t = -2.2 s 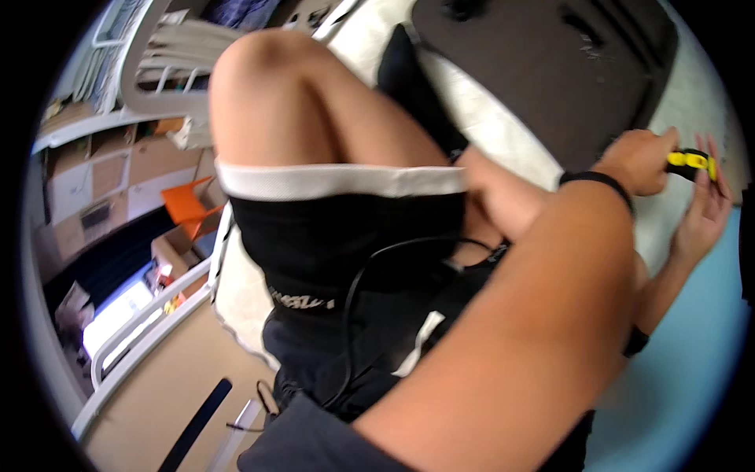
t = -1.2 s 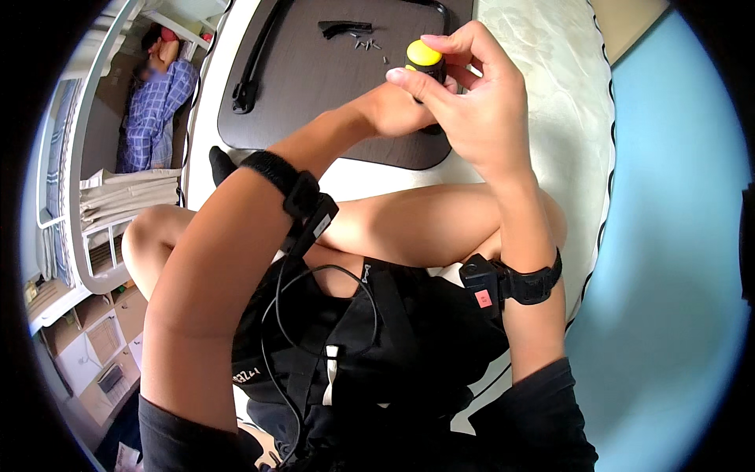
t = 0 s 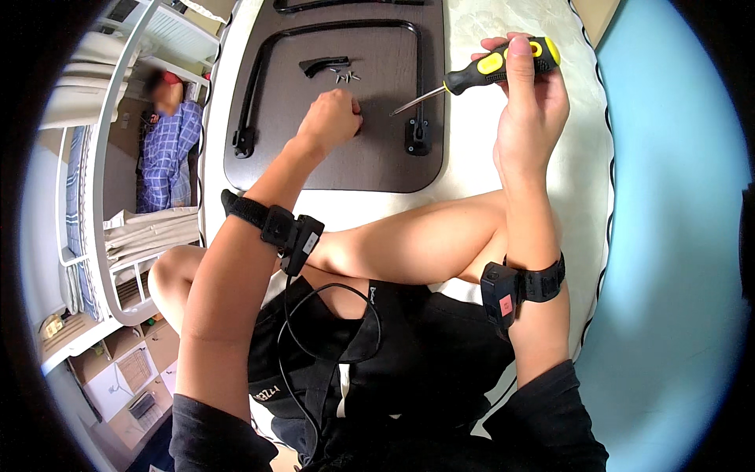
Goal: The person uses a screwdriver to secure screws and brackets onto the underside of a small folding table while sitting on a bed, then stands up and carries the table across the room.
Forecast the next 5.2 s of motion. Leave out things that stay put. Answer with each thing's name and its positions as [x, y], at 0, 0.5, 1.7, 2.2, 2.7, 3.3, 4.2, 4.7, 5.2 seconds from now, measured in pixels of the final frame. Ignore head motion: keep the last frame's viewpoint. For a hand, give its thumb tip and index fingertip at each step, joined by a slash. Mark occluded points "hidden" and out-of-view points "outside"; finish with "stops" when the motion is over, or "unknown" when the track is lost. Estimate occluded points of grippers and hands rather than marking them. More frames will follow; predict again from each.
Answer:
black and yellow screwdriver: [481, 73] [487, 73] [526, 84] [464, 72] [442, 101] [446, 116] [453, 113] [454, 120] [450, 110]
small metal screw: hidden [366, 113] [412, 130] hidden hidden hidden hidden hidden hidden
left hand: [359, 117]/[352, 114] [348, 114]/[364, 107] [401, 132]/[409, 134] [419, 150]/[416, 141] [415, 152]/[419, 134] [423, 156]/[412, 137] [450, 137]/[443, 106] [465, 141]/[462, 106] [465, 135]/[460, 97]
right hand: [515, 42]/[503, 37] [548, 48]/[521, 43] [583, 60]/[557, 46] [435, 72]/[448, 55] [412, 124]/[425, 85] [411, 145]/[450, 99] [450, 115]/[473, 87] [468, 126]/[460, 83] [456, 111]/[471, 77]

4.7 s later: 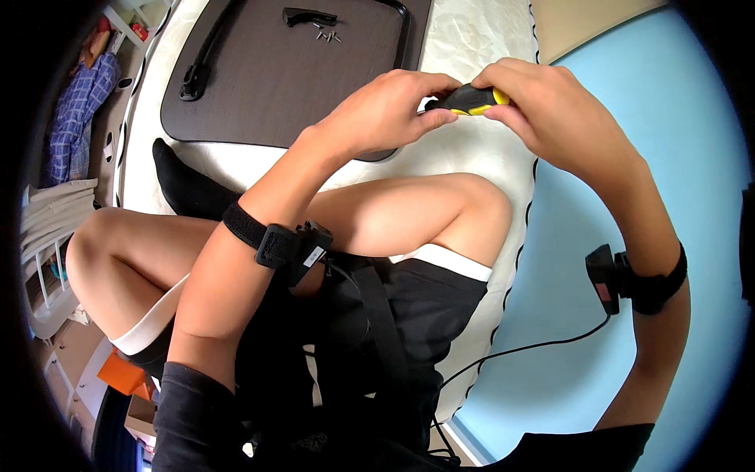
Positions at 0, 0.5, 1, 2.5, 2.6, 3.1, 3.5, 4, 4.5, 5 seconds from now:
left hand: [453, 122]/[455, 92] [456, 117]/[455, 85] [461, 120]/[463, 84] [454, 124]/[456, 97] [454, 125]/[456, 97] [461, 121]/[464, 84] [455, 115]/[459, 88] [446, 114]/[457, 84] [405, 49]/[406, 36] [349, 14]/[347, 14]
right hand: [479, 112]/[479, 76] [469, 97]/[485, 74] [481, 105]/[486, 80] [449, 103]/[473, 84] [451, 107]/[467, 81] [472, 102]/[494, 83] [463, 92]/[497, 88] [464, 101]/[495, 87] [453, 100]/[478, 82] [449, 112]/[470, 90]

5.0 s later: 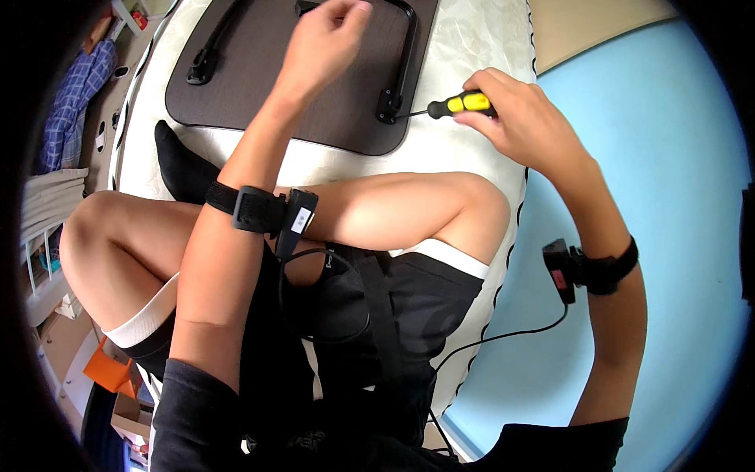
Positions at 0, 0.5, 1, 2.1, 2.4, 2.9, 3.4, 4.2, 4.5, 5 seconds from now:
black and yellow screwdriver: [448, 107] [445, 112] [445, 113] [435, 120] [454, 116] [500, 72] [510, 186] [484, 190] [476, 145] [344, 44]
small metal screw: hidden hidden hidden hidden hidden hidden [271, 88] [236, 100] [274, 79] [280, 90]
left hand: [363, 11]/[359, 11] [292, 23]/[290, 27] [323, 39]/[315, 31] [178, 52]/[179, 53] [196, 65]/[196, 66] [291, 35]/[296, 20] [251, 68]/[279, 102] [204, 84]/[237, 105] [260, 65]/[266, 89] [274, 86]/[286, 97]
right hand: [454, 112]/[474, 92] [449, 122]/[477, 106] [442, 115]/[473, 107] [470, 130]/[466, 125] [478, 125]/[477, 113] [523, 104]/[532, 89] [518, 251]/[534, 203] [499, 254]/[518, 205] [509, 199]/[558, 153] [368, 38]/[397, 2]

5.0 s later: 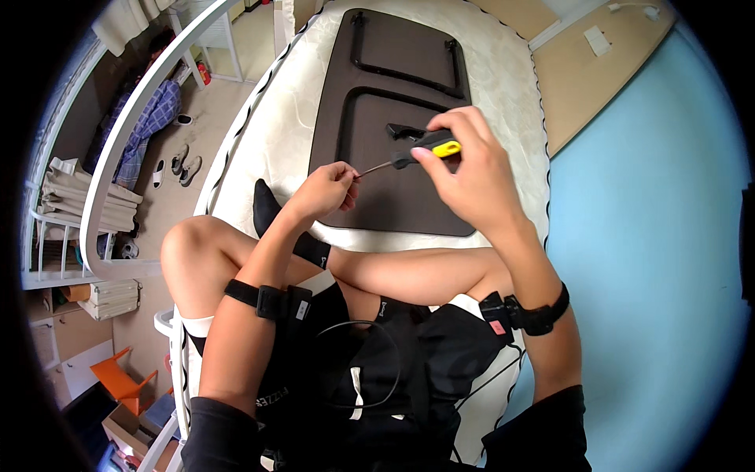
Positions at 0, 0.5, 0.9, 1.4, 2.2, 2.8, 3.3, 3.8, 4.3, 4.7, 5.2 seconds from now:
black and yellow screwdriver: [410, 155] [382, 167] [381, 179] [363, 165] [365, 173] [362, 172] [362, 168] [360, 167] [353, 156] [360, 163] [354, 161]
left hand: [352, 172]/[360, 182] [334, 199]/[343, 190] [333, 202]/[341, 191] [356, 182]/[368, 149] [373, 189]/[367, 158] [368, 189]/[365, 159] [369, 186]/[368, 158] [365, 183]/[362, 159] [357, 179]/[354, 159] [344, 182]/[345, 152] [329, 177]/[324, 156]
right hand: [423, 152]/[438, 129] [379, 173]/[390, 152] [377, 192]/[382, 172] [368, 174]/[382, 145] [358, 183]/[383, 164] [368, 178]/[391, 167] [368, 179]/[382, 152] [350, 173]/[373, 154] [343, 164]/[368, 138] [358, 141]/[389, 134] [366, 138]/[377, 132]

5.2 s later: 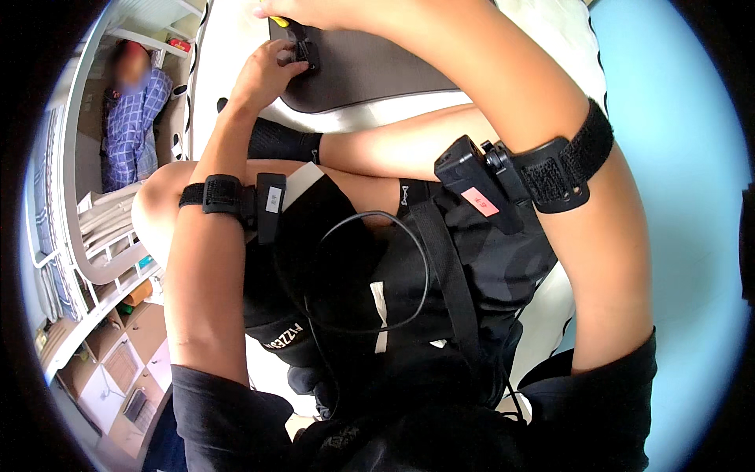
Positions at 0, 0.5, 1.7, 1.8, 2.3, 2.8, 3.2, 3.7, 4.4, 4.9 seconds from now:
black and yellow screwdriver: [283, 24] [309, 32] [310, 38] [311, 32] [311, 28] [270, 44] [280, 31] [287, 40] [284, 35] [298, 29]
right hand: outside outside [310, 7]/outside [315, 10]/outside [312, 6]/outside [268, 40]/[274, 14] [286, 30]/outside [295, 38]/[293, 11] [291, 19]/outside [311, 15]/outside

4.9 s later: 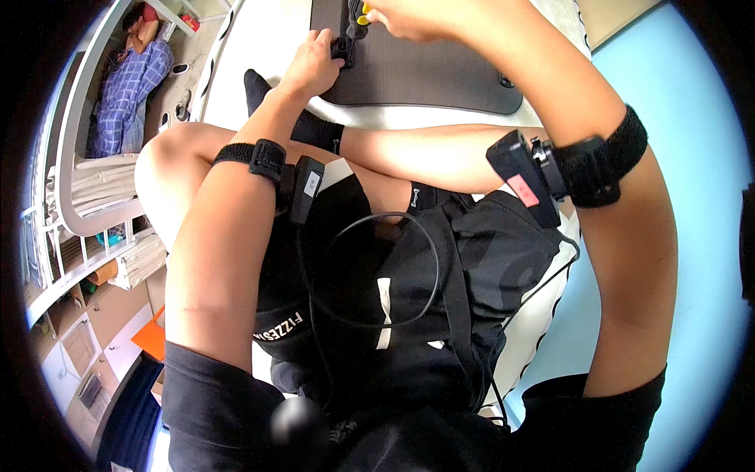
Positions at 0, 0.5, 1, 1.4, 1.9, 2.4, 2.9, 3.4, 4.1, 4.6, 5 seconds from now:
black and yellow screwdriver: [361, 21] [386, 27] [378, 21] [362, 35] [359, 32] [358, 30] [352, 37] [343, 21] [476, 74] [544, 122] [547, 154]
left hand: [339, 60]/[331, 38] [333, 62]/[327, 39] [341, 63]/[336, 39] [340, 63]/[336, 38] [338, 66]/[334, 43] [335, 68]/[334, 44] [335, 67]/[336, 43] [335, 69]/[335, 46] [335, 70]/[335, 46] [374, 33]/[375, 24] [433, 22]/[432, 17]
right hand: [379, 12]/outside [407, 26]/[398, 8] [409, 15]/[384, 12] [373, 18]/[396, 14] [359, 15]/[382, 2] [356, 19]/[385, 12] [345, 28]/[380, 15] [332, 20]/[375, 15] [328, 21]/outside [577, 133]/[573, 140] [577, 175]/[573, 170]

